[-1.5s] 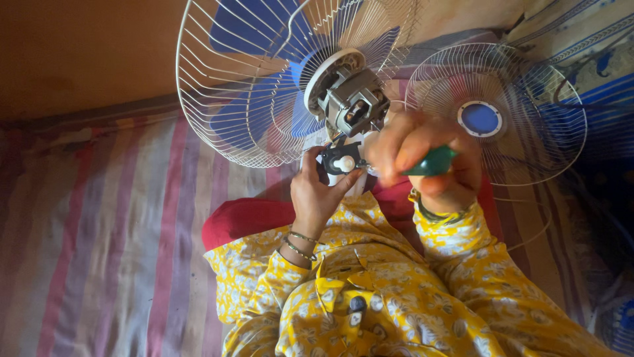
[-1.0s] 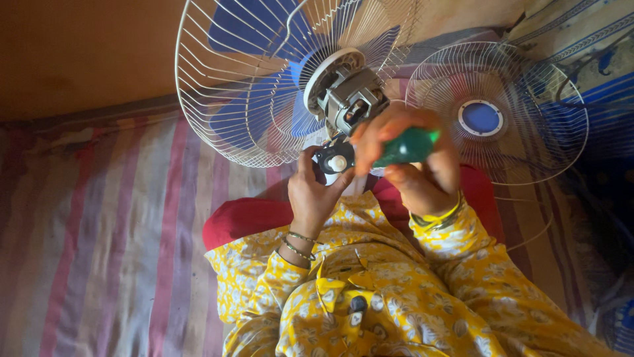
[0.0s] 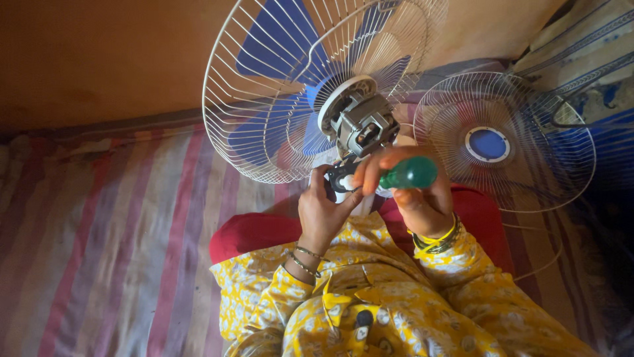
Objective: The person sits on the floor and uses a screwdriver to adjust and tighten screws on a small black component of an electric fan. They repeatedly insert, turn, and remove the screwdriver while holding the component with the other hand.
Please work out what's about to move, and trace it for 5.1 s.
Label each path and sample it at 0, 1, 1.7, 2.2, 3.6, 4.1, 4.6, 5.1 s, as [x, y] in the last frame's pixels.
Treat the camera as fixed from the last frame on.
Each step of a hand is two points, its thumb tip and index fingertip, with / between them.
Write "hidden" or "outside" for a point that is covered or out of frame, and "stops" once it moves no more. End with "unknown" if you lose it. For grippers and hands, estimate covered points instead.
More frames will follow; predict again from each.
green-handled screwdriver: [398, 177] [409, 176] [411, 175] [381, 196] [395, 179] [392, 180] [409, 178] [374, 209]
right hand: [395, 199]/[382, 164] [395, 199]/[391, 165] [374, 189]/[396, 161] [354, 212]/[355, 185] [367, 197]/[385, 168] [375, 201]/[365, 178] [373, 190]/[396, 168] [373, 215]/[360, 196]

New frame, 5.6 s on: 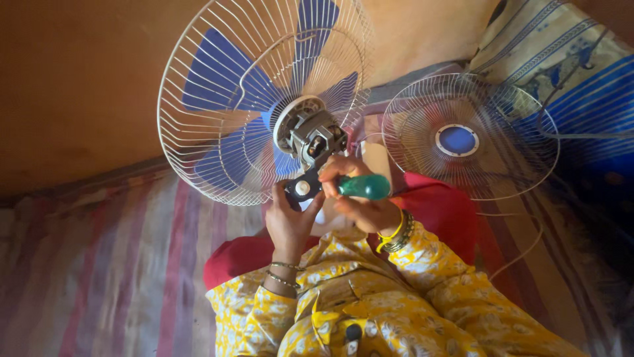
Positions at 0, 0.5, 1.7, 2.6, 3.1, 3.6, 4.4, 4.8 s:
green-handled screwdriver: [353, 186] [357, 171] [344, 180] [343, 160] [346, 180] [343, 177] [347, 185] [347, 169]
right hand: [335, 203]/[327, 178] [332, 181]/[327, 180] [333, 202]/[318, 193] [353, 173]/[316, 162] [340, 204]/[325, 200] [327, 203]/[322, 187] [327, 202]/[330, 183] [328, 187]/[318, 178]

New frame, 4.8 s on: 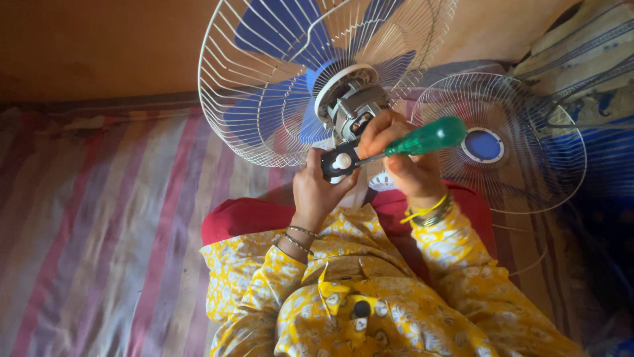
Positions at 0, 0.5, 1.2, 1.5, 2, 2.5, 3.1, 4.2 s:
green-handled screwdriver: [408, 144] [426, 152] [430, 131] [505, 152] [323, 188] [346, 184] [377, 143] [393, 150]
black fan gearbox with white knob: [340, 161] [343, 163] [346, 163] [337, 163] hidden hidden [343, 165] [380, 174]
left hand: [358, 170]/[328, 154] [360, 174]/[330, 157] [364, 177]/[330, 155] [270, 168]/[286, 160] [267, 174]/[289, 138] [312, 171]/[321, 126] [351, 180]/[323, 156] [374, 186]/[364, 154]
right hand: [383, 158]/[372, 147] [429, 200]/[409, 184] [433, 137]/[419, 126] [485, 153]/[472, 148] [309, 185]/[304, 165] [342, 179]/[339, 164] [357, 147]/[358, 136] [379, 167]/[377, 154]

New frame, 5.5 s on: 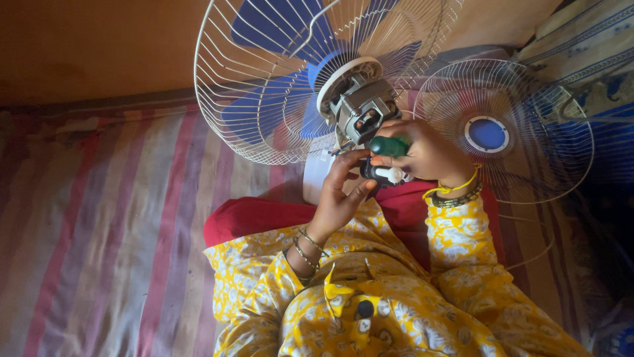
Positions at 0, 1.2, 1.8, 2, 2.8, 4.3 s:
green-handled screwdriver: [388, 147] [394, 152] [384, 153] [392, 154] [388, 154] [369, 152]
black fan gearbox with white knob: [381, 173] [379, 174] [375, 173] [376, 174] [375, 173] [367, 170]
left hand: [375, 185]/[366, 153] [374, 185]/[364, 153] [373, 185]/[361, 152] [371, 184]/[360, 153] [370, 184]/[359, 153] [366, 181]/[348, 150]
right hand: [374, 167]/[377, 151] [378, 167]/[373, 156] [377, 165]/[370, 149] [381, 168]/[370, 158] [381, 171]/[366, 158] [372, 163]/[360, 147]

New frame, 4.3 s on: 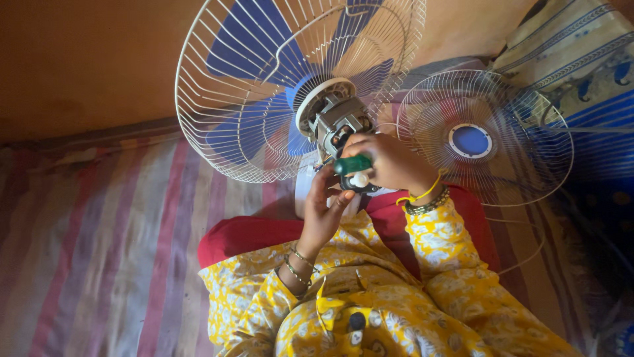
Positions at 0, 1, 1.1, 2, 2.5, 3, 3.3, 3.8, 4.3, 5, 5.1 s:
green-handled screwdriver: [354, 165] [441, 156] [437, 157] [399, 173] [378, 159] [362, 201] [366, 178] [372, 148] [387, 159] [377, 205] [385, 203]
left hand: [354, 193]/[335, 164] [362, 195]/[350, 166] [362, 196]/[350, 165] [360, 193]/[348, 166] [358, 193]/[349, 168] [365, 194]/[356, 169] [364, 186]/[352, 174] [371, 193]/[357, 166] [373, 194]/[359, 166] [365, 197]/[362, 173] [365, 198]/[363, 172]
right hand: [357, 175]/[344, 161] [446, 174]/[445, 138] [441, 176]/[438, 140] [398, 184]/[370, 171] [367, 195]/[359, 142] [343, 222]/[358, 178] [375, 193]/[336, 169] [395, 166]/[351, 128] [417, 181]/[371, 154] [384, 217]/[351, 195] [376, 229]/[380, 187]

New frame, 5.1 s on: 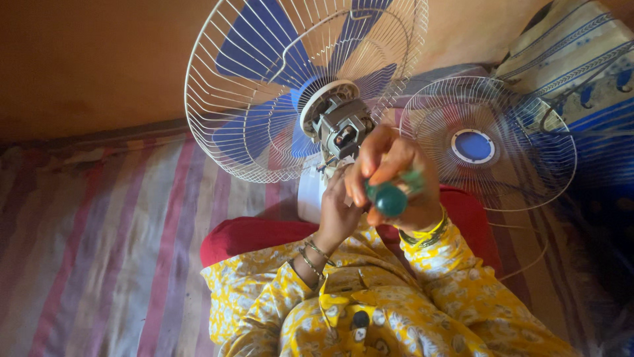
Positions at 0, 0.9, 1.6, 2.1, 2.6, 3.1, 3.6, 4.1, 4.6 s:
green-handled screwdriver: [384, 197] [381, 177] [373, 179] [370, 199] [365, 166] [369, 159] [373, 149] [345, 136] [366, 142]
left hand: [366, 198]/[363, 172] [371, 193]/[362, 176] [368, 192]/[348, 167] [368, 194]/[348, 168] [372, 194]/[353, 176] [349, 181]/[345, 159] [365, 163]/[349, 144] [362, 158]/[351, 161] [365, 160]/[364, 157]
right hand: [375, 223]/[379, 183] [392, 193]/[349, 164] [371, 192]/[354, 177] [354, 219]/[375, 175] [364, 186]/[371, 150] [348, 175]/[361, 151] [352, 167]/[364, 140] [407, 148]/[369, 135] [369, 164]/[368, 157]

